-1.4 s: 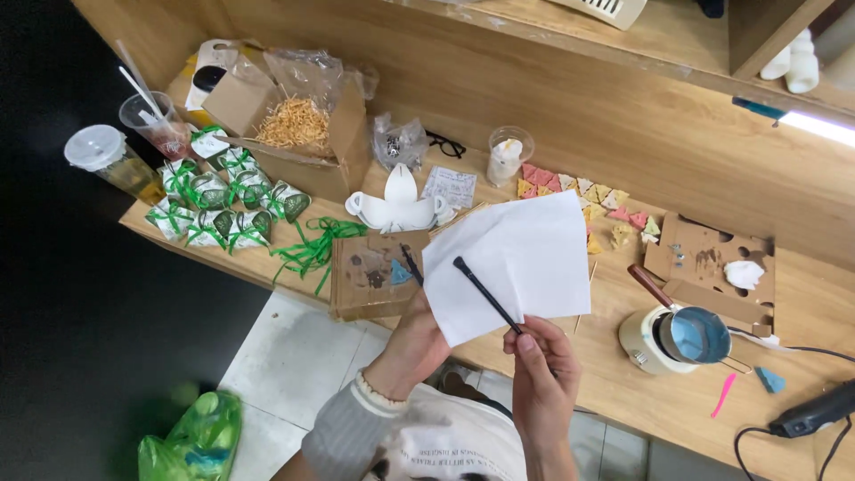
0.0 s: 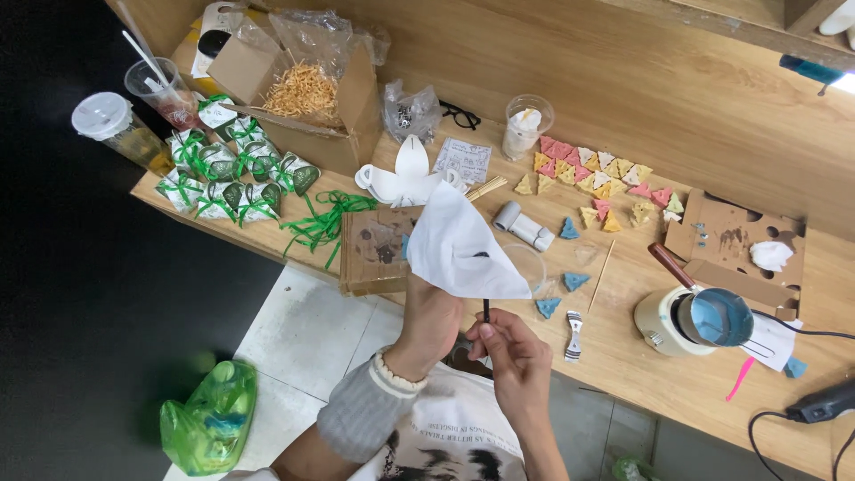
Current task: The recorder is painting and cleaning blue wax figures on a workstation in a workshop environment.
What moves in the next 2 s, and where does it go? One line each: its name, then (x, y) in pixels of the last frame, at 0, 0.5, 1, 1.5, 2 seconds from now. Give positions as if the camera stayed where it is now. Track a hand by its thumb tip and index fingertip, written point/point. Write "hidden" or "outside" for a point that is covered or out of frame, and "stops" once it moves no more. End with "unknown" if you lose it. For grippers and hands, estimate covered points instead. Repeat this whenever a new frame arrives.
white paper tissue: (458, 251) (462, 255) (474, 254) (498, 248) (498, 251)
thin black stirring tool: (485, 297) (482, 307) (535, 294) (531, 302) (532, 306)
left hand: (465, 268)/(463, 246) (479, 277)/(480, 275) (491, 284)/(489, 268) (486, 280)/(495, 274) (495, 284)/(497, 271)
right hand: (487, 327)/(480, 319) (481, 331)/(472, 324) (571, 325)/(569, 317) (559, 331)/(557, 324) (561, 333)/(558, 327)

